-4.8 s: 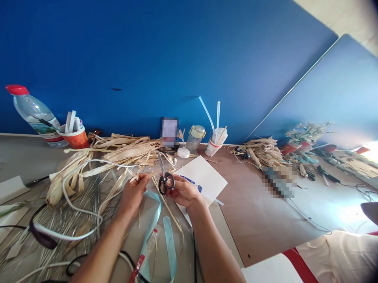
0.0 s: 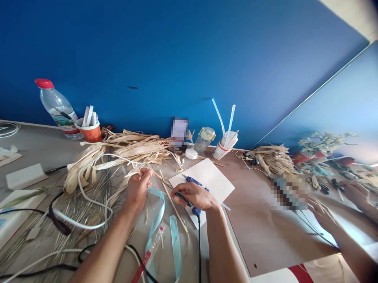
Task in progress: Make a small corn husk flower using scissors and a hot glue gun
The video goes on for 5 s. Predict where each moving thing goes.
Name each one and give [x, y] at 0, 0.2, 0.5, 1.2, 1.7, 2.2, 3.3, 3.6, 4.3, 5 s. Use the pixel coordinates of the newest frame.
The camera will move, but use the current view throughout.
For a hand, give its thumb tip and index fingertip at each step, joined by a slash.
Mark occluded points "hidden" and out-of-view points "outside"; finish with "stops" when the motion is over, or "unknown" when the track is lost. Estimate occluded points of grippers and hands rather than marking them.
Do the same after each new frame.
right hand: [173, 199]/[172, 202] [172, 202]/[170, 200] [174, 200]/[172, 199] [170, 198]/[170, 198] [170, 198]/[169, 198] [170, 199]/[169, 197] [172, 196]/[169, 194] [171, 198]/[169, 195] [172, 199]/[169, 197] [173, 194]/[169, 191]

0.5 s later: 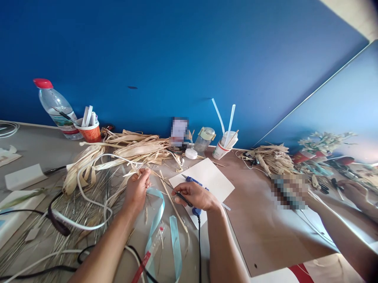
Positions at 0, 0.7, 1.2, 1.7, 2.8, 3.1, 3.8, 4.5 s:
right hand: [174, 200]/[172, 199] [170, 198]/[170, 198] [170, 198]/[169, 198] [170, 199]/[169, 197] [172, 196]/[169, 194] [170, 198]/[169, 195] [172, 199]/[169, 197] [173, 194]/[169, 191]

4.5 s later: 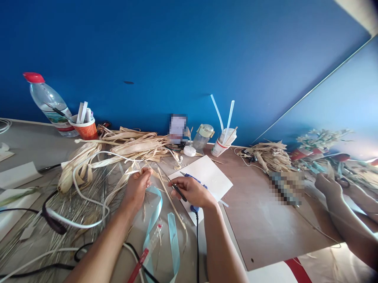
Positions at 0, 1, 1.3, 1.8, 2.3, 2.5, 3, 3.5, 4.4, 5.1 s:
black-handled scissors: [171, 183] [181, 171] [184, 167] [158, 181] [157, 180] [157, 180] [158, 180] [163, 181] [165, 185] [166, 179]
small corn husk flower: [138, 168] [157, 175] [151, 173] [139, 170] [137, 169] [137, 169] [137, 169] [138, 169] stops
left hand: [154, 169]/[150, 175] [172, 181]/[172, 183] [167, 178]/[164, 184] [155, 170]/[151, 175] [154, 168]/[148, 176] [154, 168]/[148, 176] [153, 168]/[149, 175] [154, 170]/[152, 175] [155, 175]/[151, 181] [156, 169]/[152, 175]
right hand: [171, 191]/[167, 189] [172, 175]/[176, 167] [174, 174]/[178, 166] [159, 190]/[159, 182] [158, 191]/[157, 185] [158, 191]/[156, 187] [160, 190]/[160, 192] [162, 187]/[162, 190] [160, 191]/[160, 193] [166, 187]/[167, 174]

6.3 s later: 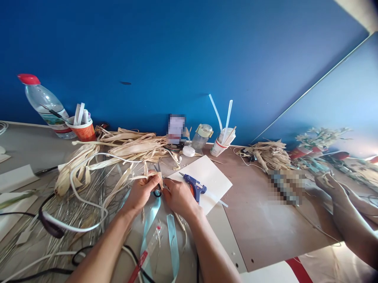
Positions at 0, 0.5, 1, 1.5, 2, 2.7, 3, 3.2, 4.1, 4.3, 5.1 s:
small corn husk flower: [145, 174] [146, 174] [151, 177] [149, 175] [150, 178] [157, 179] [159, 179] [164, 178] [165, 180] stops
small corn husk petal: hidden hidden [166, 178] [163, 176] [166, 178] [174, 177] [178, 175] [183, 174] [175, 181] [173, 178] [173, 178]
left hand: [162, 176]/[158, 181] [162, 175]/[158, 183] [167, 179]/[163, 184] [160, 173]/[162, 184] [166, 179]/[165, 185] [168, 182]/[173, 186] [171, 184]/[173, 183] [170, 181]/[172, 180] [167, 182]/[169, 183] stops
right hand: [165, 189]/[162, 189] [169, 183]/[164, 187] [168, 177]/[168, 182] [168, 177]/[163, 179] [169, 176]/[168, 178] [176, 179]/[175, 185] [178, 177]/[177, 183] [184, 174]/[183, 181] [176, 171]/[176, 177] [174, 172]/[174, 177] [169, 175]/[170, 181]

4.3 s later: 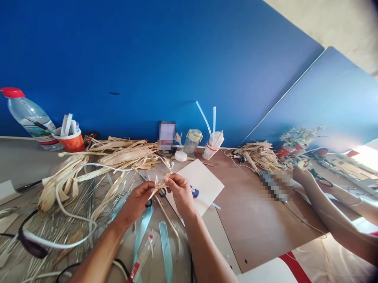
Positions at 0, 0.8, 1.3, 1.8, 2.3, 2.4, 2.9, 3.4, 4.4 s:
small corn husk flower: [156, 187] [157, 188] [155, 189] [155, 189] [155, 190] [155, 190] [157, 190] [156, 187] [145, 184]
left hand: [158, 188]/[161, 188] [158, 190]/[161, 187] [157, 190]/[159, 189] [156, 192]/[157, 191] [156, 193]/[156, 192] [156, 194]/[156, 193] [156, 194]/[156, 194] [155, 192]/[153, 193] [147, 189]/[146, 188]
right hand: [164, 179]/[165, 184] [159, 182]/[161, 187] [159, 182]/[160, 187] [159, 184]/[161, 189] [158, 183]/[161, 190] [161, 182]/[163, 189] [167, 179]/[169, 184] [180, 169]/[178, 175] [183, 200]/[190, 202]

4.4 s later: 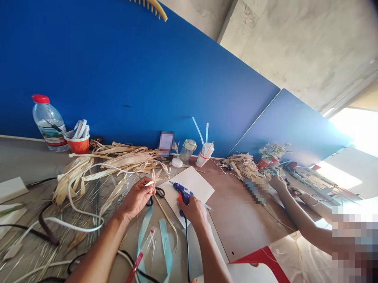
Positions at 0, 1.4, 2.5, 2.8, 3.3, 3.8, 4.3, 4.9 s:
blue hot glue gun: [184, 193] [184, 175] [184, 177] [183, 178] [182, 178] stops
right hand: [180, 200]/[185, 203] [187, 184]/[179, 188] [186, 187]/[180, 192] [185, 188]/[180, 193] [184, 188]/[181, 193] [183, 189]/[182, 193] stops

